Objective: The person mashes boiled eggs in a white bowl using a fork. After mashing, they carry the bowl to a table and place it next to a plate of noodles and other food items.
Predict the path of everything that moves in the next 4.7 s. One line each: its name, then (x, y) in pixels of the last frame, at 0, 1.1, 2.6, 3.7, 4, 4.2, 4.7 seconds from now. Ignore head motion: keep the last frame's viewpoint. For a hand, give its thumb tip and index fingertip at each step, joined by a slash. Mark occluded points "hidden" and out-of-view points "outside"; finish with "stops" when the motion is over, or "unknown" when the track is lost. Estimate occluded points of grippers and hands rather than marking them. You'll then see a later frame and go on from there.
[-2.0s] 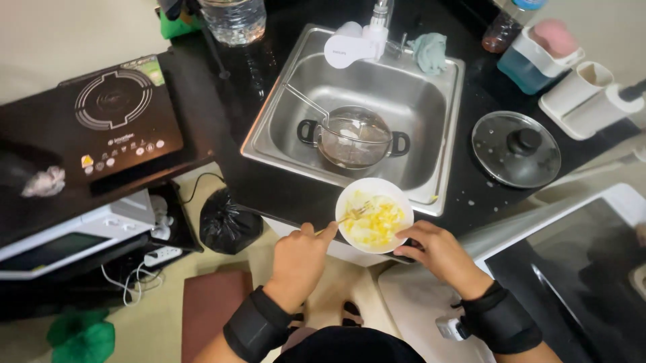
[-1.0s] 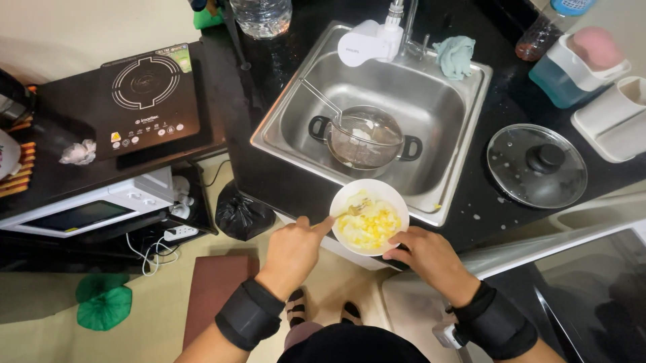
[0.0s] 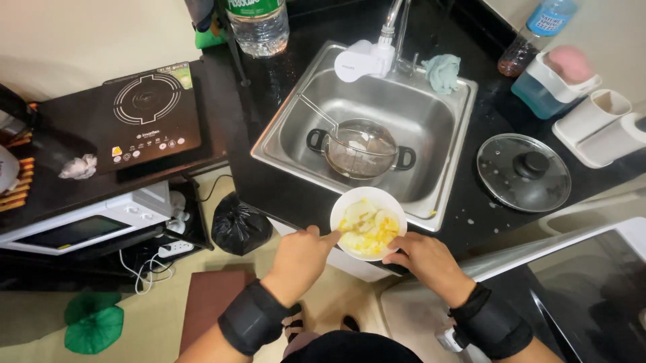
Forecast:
gold metal fork: (348, 230) (345, 224) (363, 213) (341, 221) (344, 208) (350, 216) (344, 213)
left hand: (322, 246)/(335, 234) (320, 238)/(334, 226) (347, 215)/(340, 206) (323, 212)/(329, 214) (322, 199)/(334, 197) (326, 209)/(340, 207) (322, 208)/(334, 207)

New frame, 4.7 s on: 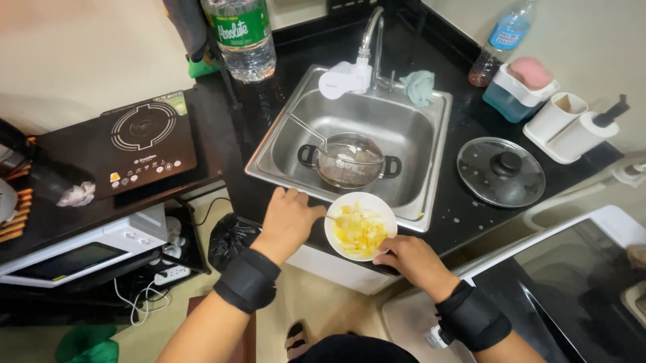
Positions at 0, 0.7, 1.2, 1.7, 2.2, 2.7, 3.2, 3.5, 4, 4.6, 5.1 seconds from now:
gold metal fork: (332, 218) (340, 210) (344, 211) (338, 219) (337, 229) (331, 224) (333, 221) (333, 223) (333, 228) (333, 233) (330, 221)
left hand: (311, 214)/(322, 213) (323, 210)/(332, 208) (329, 215)/(332, 212) (326, 223)/(323, 221) (301, 245)/(322, 230) (307, 242)/(318, 233) (314, 234)/(316, 229) (335, 221)/(331, 215) (339, 221)/(335, 221) (306, 236)/(322, 232) (303, 231)/(315, 224)

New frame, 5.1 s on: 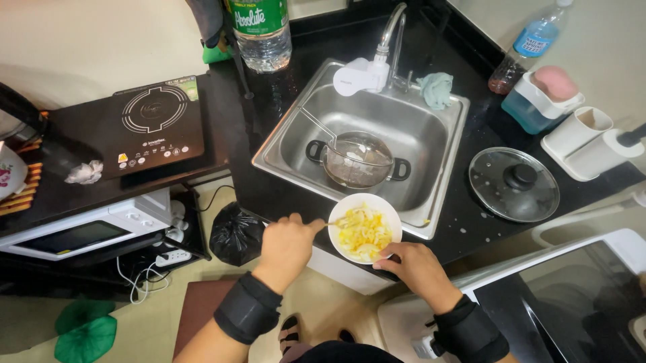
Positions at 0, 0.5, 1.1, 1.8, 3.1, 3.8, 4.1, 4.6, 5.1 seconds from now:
gold metal fork: (335, 223) (337, 219) (342, 234) (345, 224) (334, 221) (344, 230) (354, 212) (361, 217) (351, 218)
left hand: (308, 232)/(319, 225) (309, 232)/(322, 223) (322, 242)/(327, 240) (325, 230)/(336, 224) (301, 219)/(322, 216) (323, 229)/(330, 229) (338, 215)/(336, 213) (345, 217)/(341, 217) (338, 230)/(332, 232)

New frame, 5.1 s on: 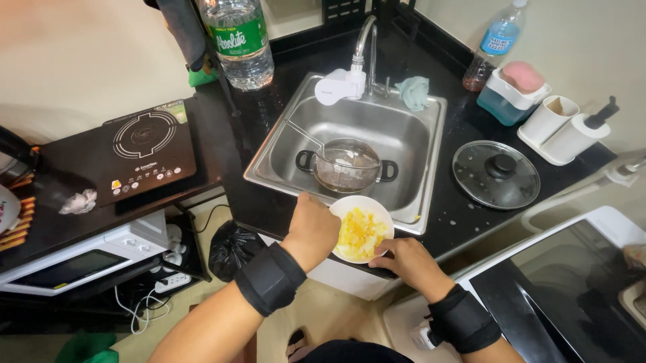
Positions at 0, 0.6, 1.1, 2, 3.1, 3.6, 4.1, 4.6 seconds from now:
gold metal fork: (340, 214) (329, 216) (327, 219) (325, 229) (333, 216) (349, 205) (357, 203) (347, 199)
left hand: (328, 228)/(323, 231) (302, 219)/(317, 214) (310, 222)/(316, 220) (308, 227)/(313, 230) (319, 221)/(324, 219) (336, 204)/(337, 203) (346, 205)/(347, 203) (334, 198)/(335, 198)

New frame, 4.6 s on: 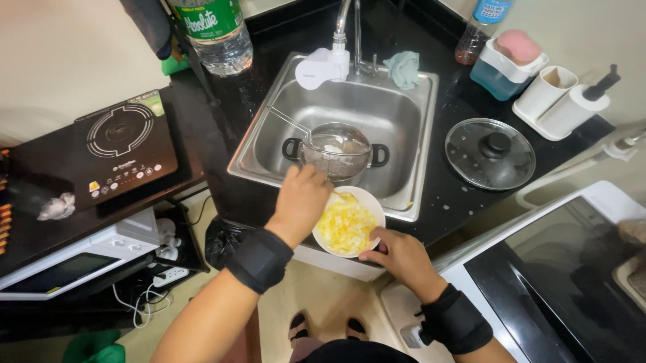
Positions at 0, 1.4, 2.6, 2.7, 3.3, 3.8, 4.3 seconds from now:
gold metal fork: (337, 194) (336, 199) (326, 212) (327, 212) (334, 224) (330, 220) (340, 220)
left hand: (324, 193)/(325, 192) (319, 195)/(326, 194) (291, 219)/(318, 212) (294, 220)/(320, 214) (308, 233)/(329, 224) (309, 227)/(322, 219) (320, 233)/(333, 222)

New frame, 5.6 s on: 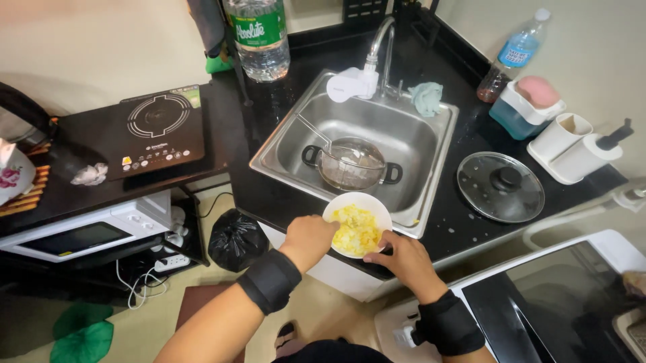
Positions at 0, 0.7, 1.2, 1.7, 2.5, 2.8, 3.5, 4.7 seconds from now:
gold metal fork: (341, 222) (352, 244) (342, 225) (345, 232) (343, 232) (344, 236) (343, 222) (337, 224)
left hand: (328, 232)/(333, 226) (328, 247)/(345, 239) (319, 236)/(332, 225) (321, 241)/(335, 232) (321, 243)/(331, 234) (329, 247)/(333, 243) (319, 240)/(332, 222) (308, 246)/(321, 226)
right hand: (366, 258)/(382, 247) (371, 263)/(388, 244) (379, 261)/(384, 251) (375, 263)/(385, 257) stops

